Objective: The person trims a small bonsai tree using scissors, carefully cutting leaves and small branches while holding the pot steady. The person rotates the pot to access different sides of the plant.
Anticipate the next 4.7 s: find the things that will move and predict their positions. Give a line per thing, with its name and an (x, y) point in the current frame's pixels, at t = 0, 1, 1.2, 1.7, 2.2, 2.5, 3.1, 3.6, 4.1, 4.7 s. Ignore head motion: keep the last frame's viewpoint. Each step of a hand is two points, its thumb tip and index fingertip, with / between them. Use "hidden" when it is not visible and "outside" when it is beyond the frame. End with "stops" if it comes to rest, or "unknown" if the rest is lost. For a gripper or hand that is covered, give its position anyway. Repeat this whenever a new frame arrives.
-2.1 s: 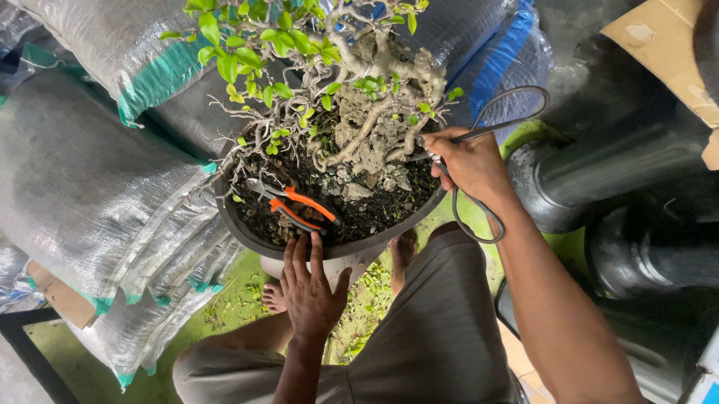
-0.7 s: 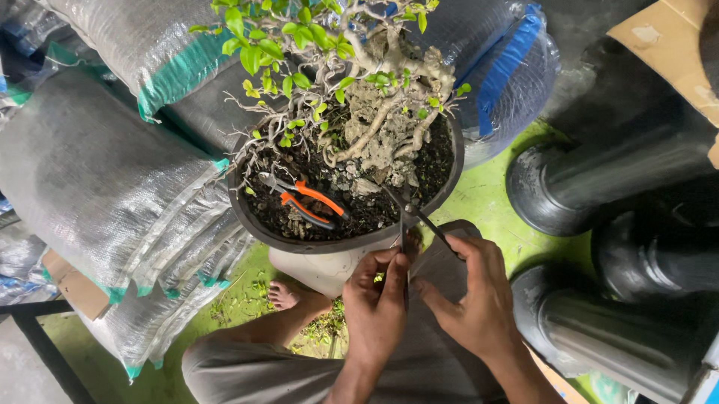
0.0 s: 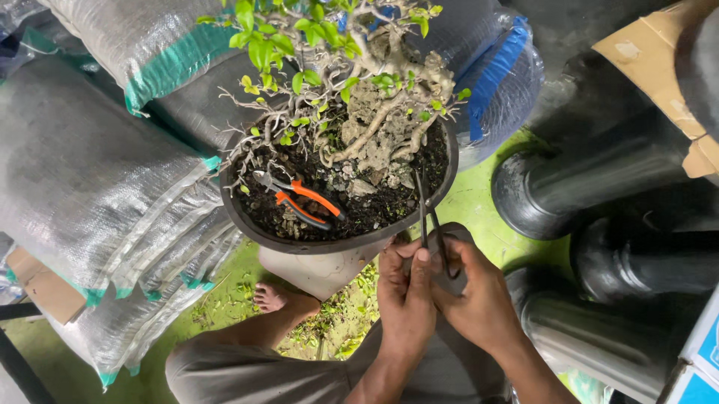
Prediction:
black bonsai scissors: (433, 230) (471, 162) (468, 161) (466, 159) (460, 153) (469, 153) (478, 182) (477, 170) (478, 167) (482, 161)
left hand: (420, 256)/(423, 250) (367, 267)/(346, 236) stops
right hand: (423, 273)/(434, 249) (479, 183)/(505, 164) (470, 179)/(494, 164) (481, 163)/(492, 164) (479, 162)/(482, 164) (496, 164)/(499, 159) (460, 156)/(468, 203) (466, 136)/(473, 193) (469, 129)/(472, 191) (477, 119)/(476, 184)

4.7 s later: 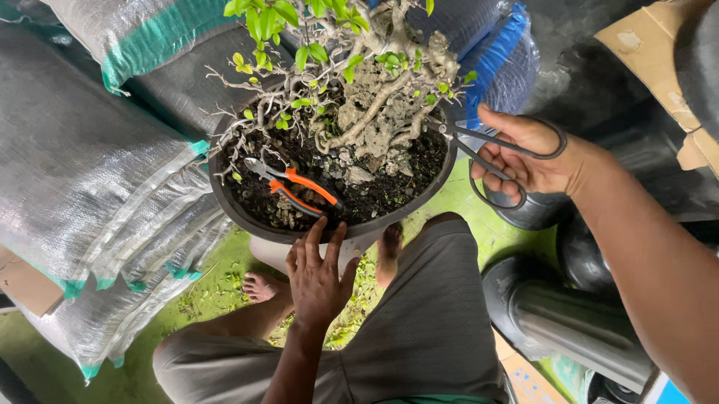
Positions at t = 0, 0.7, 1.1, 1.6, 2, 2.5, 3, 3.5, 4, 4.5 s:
black bonsai scissors: (483, 150) (485, 154) (474, 171) (459, 174) (440, 186) (440, 188) (442, 180) (454, 173) (436, 181) (454, 171)
right hand: (480, 106)/(476, 174) (469, 127)/(482, 172) (467, 135)/(464, 190) (457, 152)/(449, 199) (439, 170)/(426, 204) (440, 173)/(428, 206) (441, 160)/(432, 202) (438, 147)/(447, 194) (430, 158)/(423, 197) (446, 138)/(448, 186)

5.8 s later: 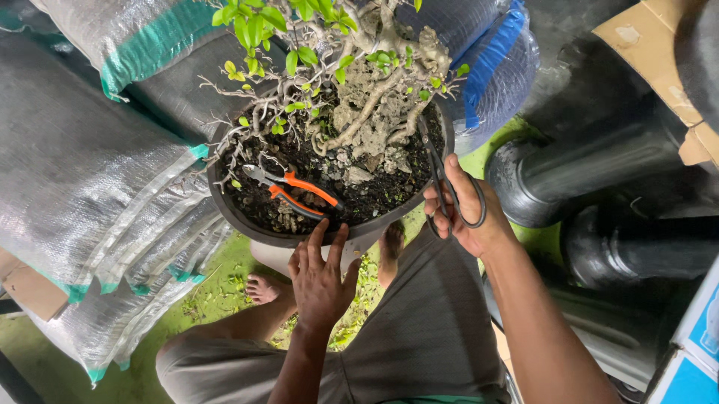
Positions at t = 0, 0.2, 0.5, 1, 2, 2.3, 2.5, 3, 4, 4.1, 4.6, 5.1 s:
black bonsai scissors: (440, 180) (439, 180) (438, 179) (438, 180) (462, 161) (449, 177) (443, 176) (444, 170) (472, 160) (474, 154) (479, 147) (475, 144)
left hand: (357, 261)/(344, 226) (357, 260)/(344, 227) (357, 260)/(344, 226) (357, 259)/(344, 226) (357, 259)/(344, 227) (357, 259)/(344, 226) (357, 259)/(343, 227) (358, 259)/(344, 228) (345, 248)/(344, 228) (336, 243)/(343, 230) (320, 248)/(332, 228) (316, 246)/(328, 228)
right hand: (449, 152)/(426, 192) (449, 153)/(425, 191) (448, 154)/(425, 191) (447, 156)/(423, 194) (443, 140)/(454, 177) (450, 150)/(436, 193) (446, 149)/(430, 190) (455, 131)/(428, 182) (474, 185)/(502, 165) (485, 179)/(505, 153) (524, 147)/(513, 152) (518, 132)/(515, 153)

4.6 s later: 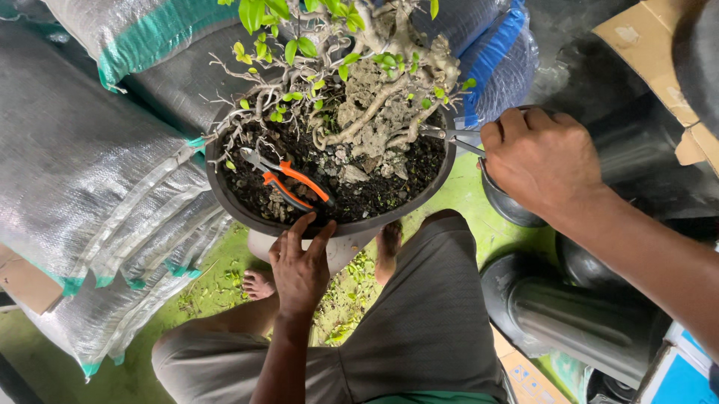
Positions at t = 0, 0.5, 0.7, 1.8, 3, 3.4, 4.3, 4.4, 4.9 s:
black bonsai scissors: (477, 143) (474, 138) (473, 137) (460, 140) (487, 163) (486, 175) (481, 169) (480, 165) (484, 154)
right hand: (523, 143)/(512, 148) (517, 127)/(513, 149) (516, 125)/(513, 143) (492, 139)/(485, 159) (464, 178)/(512, 198) (463, 159)/(486, 202) (460, 146)/(486, 201) (460, 140)/(483, 197) (446, 130)/(488, 186)

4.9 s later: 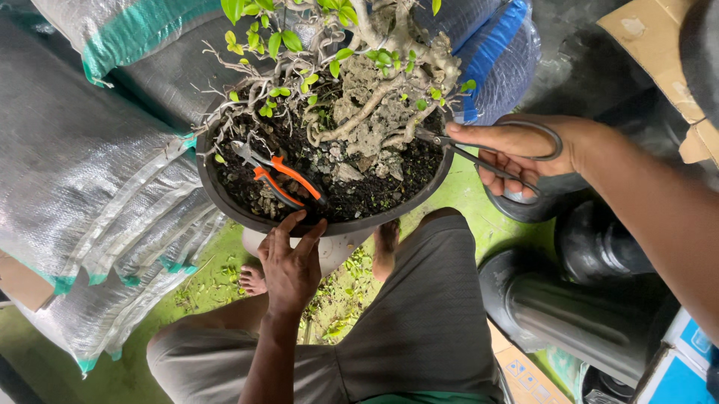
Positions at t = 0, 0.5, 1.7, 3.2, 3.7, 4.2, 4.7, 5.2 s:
black bonsai scissors: (483, 155) (483, 152) (483, 159) (435, 187) (445, 185) (446, 189) (452, 189) (456, 186)
right hand: (444, 129)/(487, 187) (450, 152)/(497, 178) (453, 141)/(485, 189) (414, 170)/(424, 207) (424, 170)/(437, 208) (425, 176)/(440, 215) (433, 182)/(452, 221) (437, 181)/(458, 214)

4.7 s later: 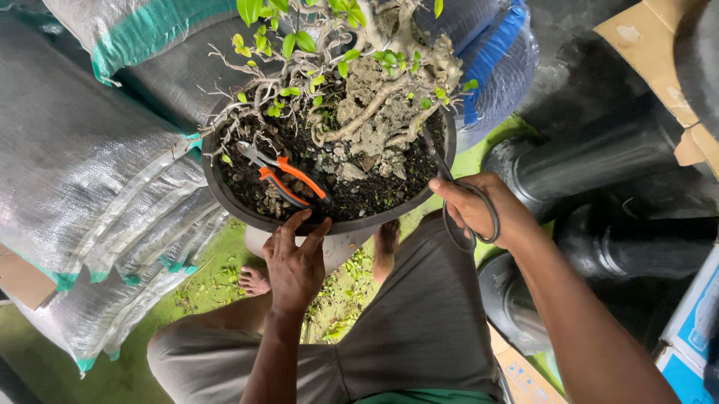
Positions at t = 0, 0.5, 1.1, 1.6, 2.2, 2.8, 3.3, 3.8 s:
black bonsai scissors: (455, 189) (459, 186) (457, 188) (458, 192) (470, 194) (479, 180) stops
right hand: (436, 182)/(455, 220) (440, 181)/(461, 213) (440, 184)/(463, 216) (446, 192)/(459, 219) (451, 174)/(463, 218) (460, 157)/(476, 210) (461, 155)/(486, 216) (462, 150)/(479, 212)

